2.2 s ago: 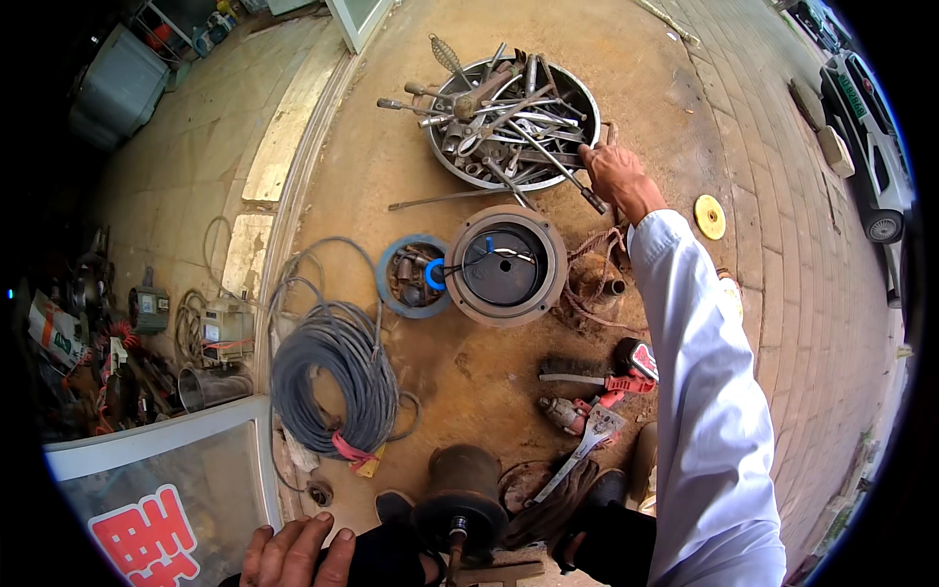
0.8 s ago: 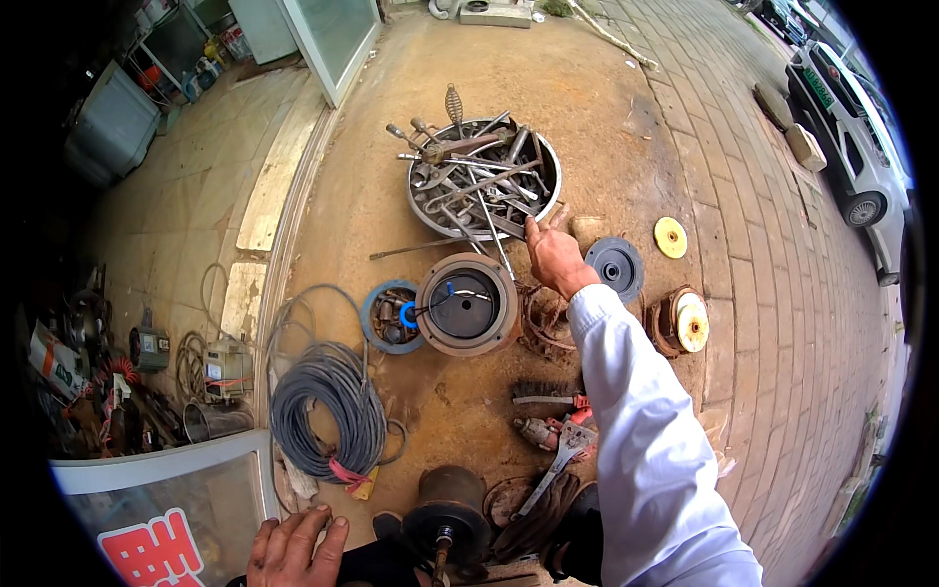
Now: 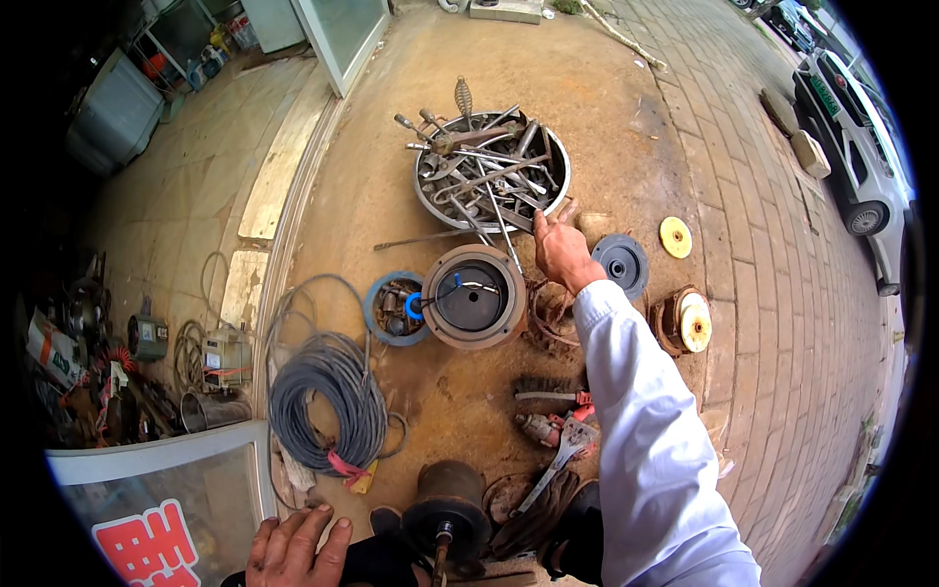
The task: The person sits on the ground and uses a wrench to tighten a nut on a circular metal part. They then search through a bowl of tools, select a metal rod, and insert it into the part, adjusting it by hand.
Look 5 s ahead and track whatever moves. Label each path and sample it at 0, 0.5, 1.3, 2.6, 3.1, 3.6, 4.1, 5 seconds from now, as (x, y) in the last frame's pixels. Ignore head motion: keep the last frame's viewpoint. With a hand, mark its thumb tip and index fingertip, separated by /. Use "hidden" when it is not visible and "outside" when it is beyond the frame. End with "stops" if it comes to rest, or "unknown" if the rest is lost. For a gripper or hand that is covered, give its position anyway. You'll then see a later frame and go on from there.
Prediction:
long T-handle socket wrench: (499, 217) (499, 217) (462, 184) (502, 204) (508, 201) (504, 168) (507, 188) (507, 188)
long rusty tongs: (489, 178) (489, 178) (454, 153) (484, 161) stops
left hand: outside/(341, 519) (351, 585)/(336, 517) (359, 583)/(350, 511) (338, 582)/(328, 514) (340, 580)/(332, 510) (340, 579)/(328, 508) (335, 574)/(322, 501) (386, 257)/(376, 208)
right hand: (545, 235)/(545, 215) (541, 212)/(551, 191) (494, 130)/(481, 138) (514, 170)/(513, 170) (514, 221)/(520, 209) (536, 184)/(544, 185) (524, 221)/(536, 221) (511, 239)/(526, 225)

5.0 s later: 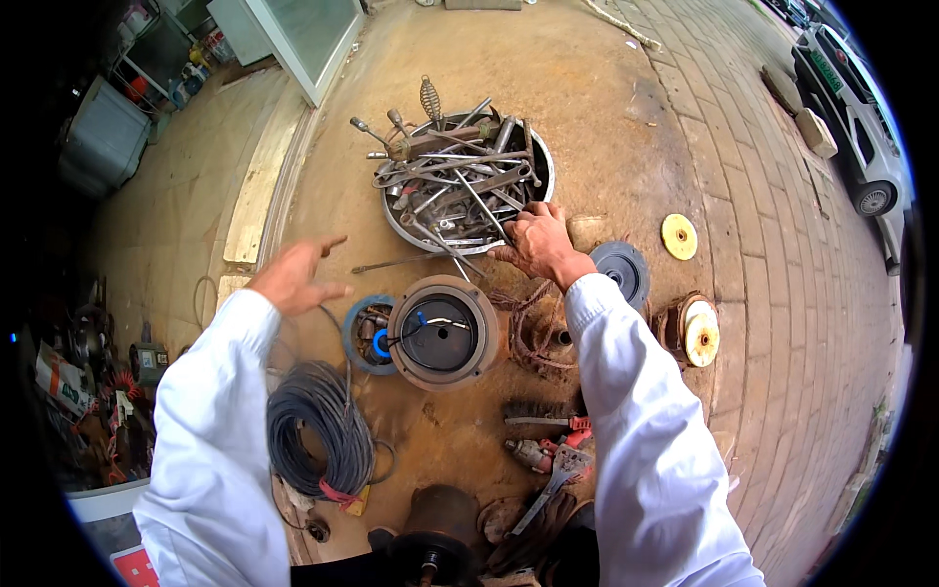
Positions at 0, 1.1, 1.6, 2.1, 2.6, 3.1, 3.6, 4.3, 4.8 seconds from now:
metal basin of tools: (468, 183) (473, 186) (470, 187) (467, 189) (454, 202) stops
Y-shaped socket wrench: hidden hidden (411, 235) (411, 235) (411, 235) (411, 235) (411, 235) (387, 216) (368, 234)
wooden-handled hammer: (433, 142) (457, 147) (465, 180) stops
left hand: (350, 294)/(340, 239) (437, 160)/(418, 173) (406, 160)/(402, 173) (391, 198)/(394, 188) (396, 244)/(392, 231) (393, 213)/(381, 199) (370, 196)/(366, 179) (381, 227)/(377, 210) (390, 250)/(385, 259)
right hand: (494, 256)/(512, 238) (519, 244)/(520, 238) (537, 236)/(536, 231) (543, 224)/(540, 224) (542, 201)/(535, 201) (537, 194)/(534, 195) stops

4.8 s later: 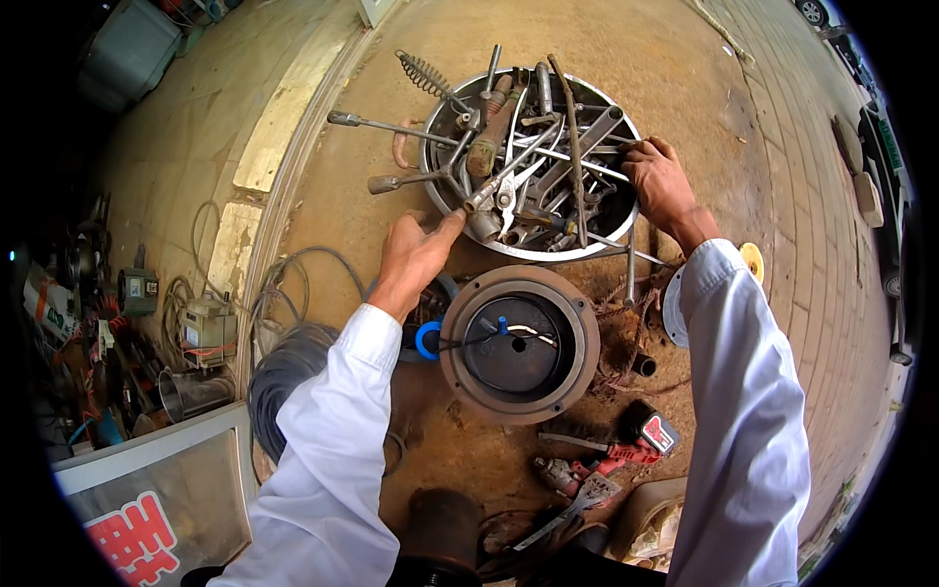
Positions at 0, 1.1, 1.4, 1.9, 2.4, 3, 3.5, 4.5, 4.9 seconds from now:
metal basin of tools: (530, 166) (534, 166) (534, 168) (527, 170) (532, 167) (525, 166) (523, 168) (536, 174) (530, 191)
long T-handle socket wrench: (580, 163) (605, 143) (596, 135) stops
left hand: (442, 206)/(431, 215) (436, 202)/(430, 214) (434, 203)/(424, 210) (433, 205)/(421, 212) (433, 202)/(424, 205) (435, 202)/(426, 205) (441, 203)/(433, 204) (445, 195)/(436, 196) (431, 199)/(430, 209)
right hand: (632, 178)/(625, 177) (665, 137)/(670, 139) (585, 253)/(602, 234) (626, 189)/(630, 196) (554, 182)/(567, 184) (586, 173)/(597, 175) (596, 166)/(601, 175) (608, 193)/(616, 199) (749, 547)/(742, 543)

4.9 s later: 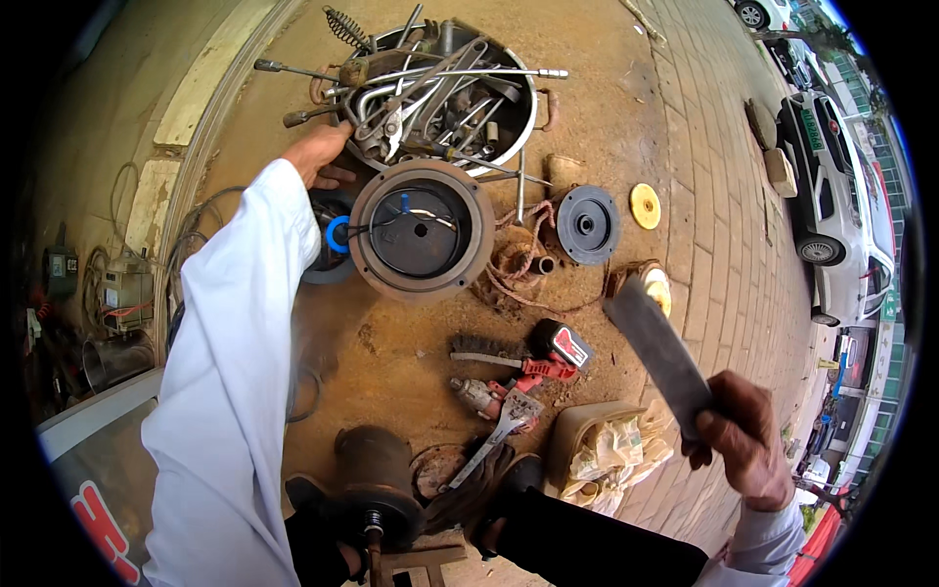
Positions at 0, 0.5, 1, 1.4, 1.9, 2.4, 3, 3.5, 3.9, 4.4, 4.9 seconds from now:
flat metal file: (663, 357) outside outside (415, 529) (389, 521) (385, 516) (378, 513) (373, 537) (384, 522) (378, 513) (388, 521)
left hand: (349, 129)/(345, 143) (79, 290)/(111, 235) unknown
right hand: (700, 410)/(691, 413) outside outside (407, 549)/(422, 539) (386, 544)/(404, 531) (385, 538)/(402, 527) (375, 529)/(380, 527) (380, 552)/(392, 545) (386, 535)/(395, 531) (377, 529)/(387, 523) (388, 538)/(392, 531)

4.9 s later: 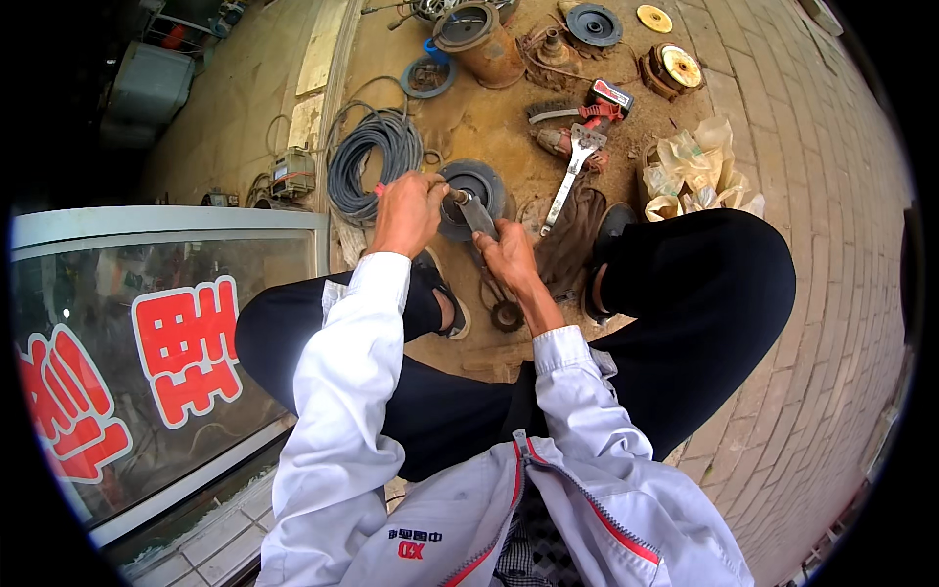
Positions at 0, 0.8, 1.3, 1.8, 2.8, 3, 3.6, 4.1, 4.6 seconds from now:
flat metal file: (478, 219) (475, 218) (462, 201) (472, 219) (474, 224) (472, 219) (473, 217) (480, 217) (472, 219)

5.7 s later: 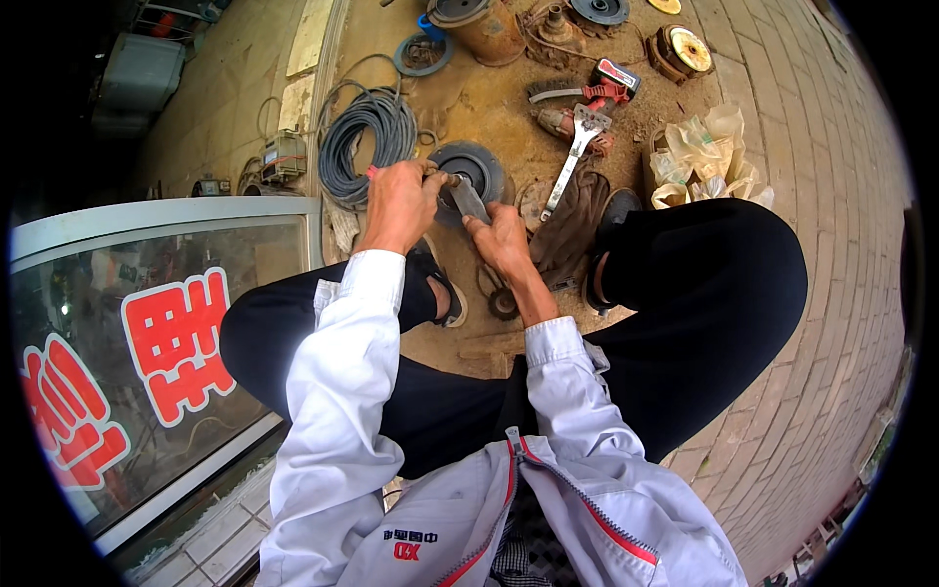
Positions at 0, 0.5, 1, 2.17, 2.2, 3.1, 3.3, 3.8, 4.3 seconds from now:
flat metal file: (469, 201) (479, 206) (472, 201) (468, 200) (467, 201) (496, 192) (506, 190) stops
left hand: (441, 174)/(431, 171) (442, 172)/(428, 171) (441, 175)/(429, 177) (443, 173)/(432, 172) (443, 173)/(433, 171) (442, 171)/(433, 169) (443, 175)/(432, 169) (457, 200)/(442, 177) (456, 193)/(447, 179)
right hand: (469, 219)/(477, 228) (476, 221)/(487, 227) (471, 216)/(478, 224) (468, 220)/(479, 225) (467, 221)/(479, 224) (498, 206)/(499, 219) (506, 205)/(502, 216) (500, 215)/(504, 217) (497, 216)/(501, 217)

